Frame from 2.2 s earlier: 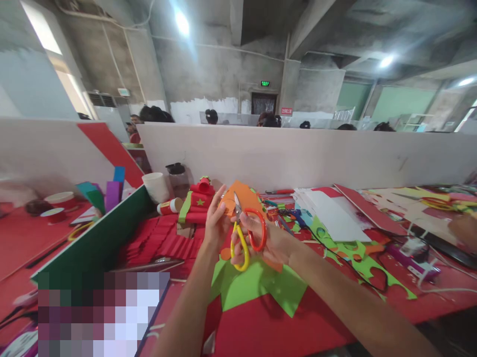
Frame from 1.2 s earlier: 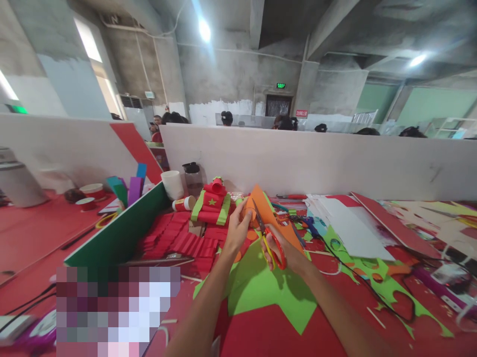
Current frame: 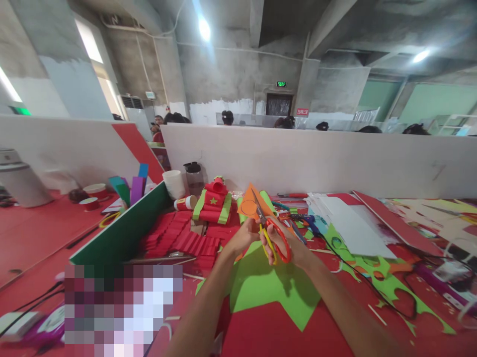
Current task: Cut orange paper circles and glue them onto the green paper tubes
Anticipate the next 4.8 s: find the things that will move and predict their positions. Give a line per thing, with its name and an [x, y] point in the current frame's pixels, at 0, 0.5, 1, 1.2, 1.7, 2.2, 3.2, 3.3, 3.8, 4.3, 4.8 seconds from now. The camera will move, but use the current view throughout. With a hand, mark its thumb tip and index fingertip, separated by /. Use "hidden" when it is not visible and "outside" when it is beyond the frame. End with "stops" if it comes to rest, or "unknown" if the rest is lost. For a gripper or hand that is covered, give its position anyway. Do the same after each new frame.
scissors with red and yellow handles: [268, 228] [266, 211] [274, 231] [271, 236] [266, 241] [266, 242] [266, 241] [266, 241] [266, 240] [266, 241] [268, 238]
large orange paper sheet: [265, 220] [278, 213] [289, 267] [289, 263] [287, 259] [289, 258] [293, 255] [294, 255] [295, 253] stops
left hand: [267, 235]/[265, 219] [261, 244]/[259, 238] [259, 240]/[265, 227] [256, 213]/[255, 212] [260, 213]/[257, 214] stops
right hand: [268, 227]/[255, 229] [274, 194]/[250, 206] [278, 220]/[262, 231] [271, 230]/[260, 237] [264, 237]/[259, 242] [265, 236]/[260, 245] [259, 239]/[262, 246] [258, 240]/[263, 246] [258, 241]/[261, 243] [259, 240]/[261, 241] [263, 235]/[262, 236]

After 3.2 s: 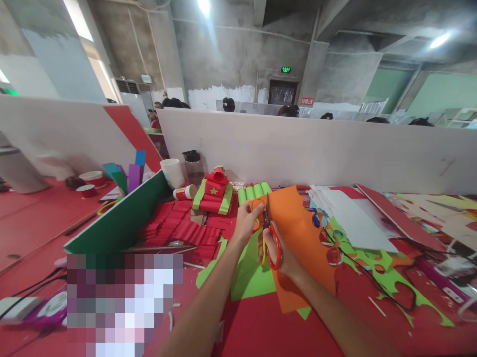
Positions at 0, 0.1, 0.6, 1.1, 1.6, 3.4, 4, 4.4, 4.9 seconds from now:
scissors with red and yellow handles: [268, 233] [268, 233] [268, 233] [268, 233] [271, 230] [280, 229] stops
large orange paper sheet: [296, 248] [296, 248] [298, 245] [297, 244] [301, 244] hidden [288, 253] stops
right hand: [262, 231]/[264, 238] [261, 232]/[265, 238] [261, 233]/[263, 235] [261, 232]/[263, 233] [266, 228]/[264, 228] [276, 232]/[273, 230] [280, 231]/[275, 232] stops

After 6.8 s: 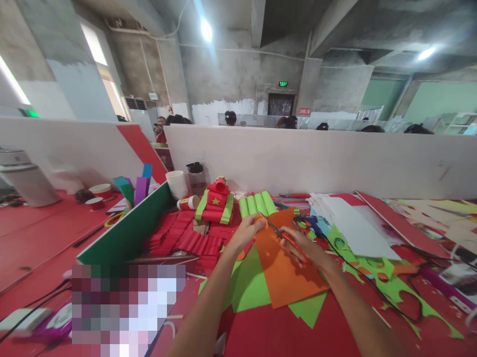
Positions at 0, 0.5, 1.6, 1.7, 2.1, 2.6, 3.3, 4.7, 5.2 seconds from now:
scissors with red and yellow handles: [282, 236] [283, 236] [297, 227] [296, 226] [295, 225] [298, 225] [308, 228] [319, 245] [332, 218]
large orange paper sheet: [287, 262] [287, 262] [288, 260] [288, 261] [287, 262] [289, 267] [288, 268] [290, 279] [294, 283]
left hand: [268, 222]/[265, 227] [265, 219]/[262, 223] [257, 227]/[256, 232] [257, 230]/[257, 234] [258, 232]/[258, 236] [262, 233]/[262, 231] [269, 232]/[264, 227] [262, 237]/[263, 233] [267, 239]/[266, 235]
right hand: [279, 241]/[276, 240] [280, 238]/[276, 239] [285, 227]/[287, 222] unknown

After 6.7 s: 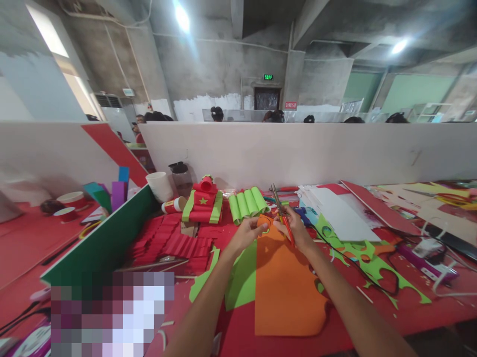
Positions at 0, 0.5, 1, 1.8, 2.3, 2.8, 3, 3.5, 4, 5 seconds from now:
scissors with red and yellow handles: [282, 215] [278, 223] [268, 231] stops
small orange paper circle: [263, 222] [250, 212] stops
left hand: [273, 225]/[271, 230] [257, 210]/[254, 214] [253, 208]/[252, 213] stops
right hand: [273, 223]/[276, 214] [271, 224]/[267, 221] [258, 230]/[257, 228] stops

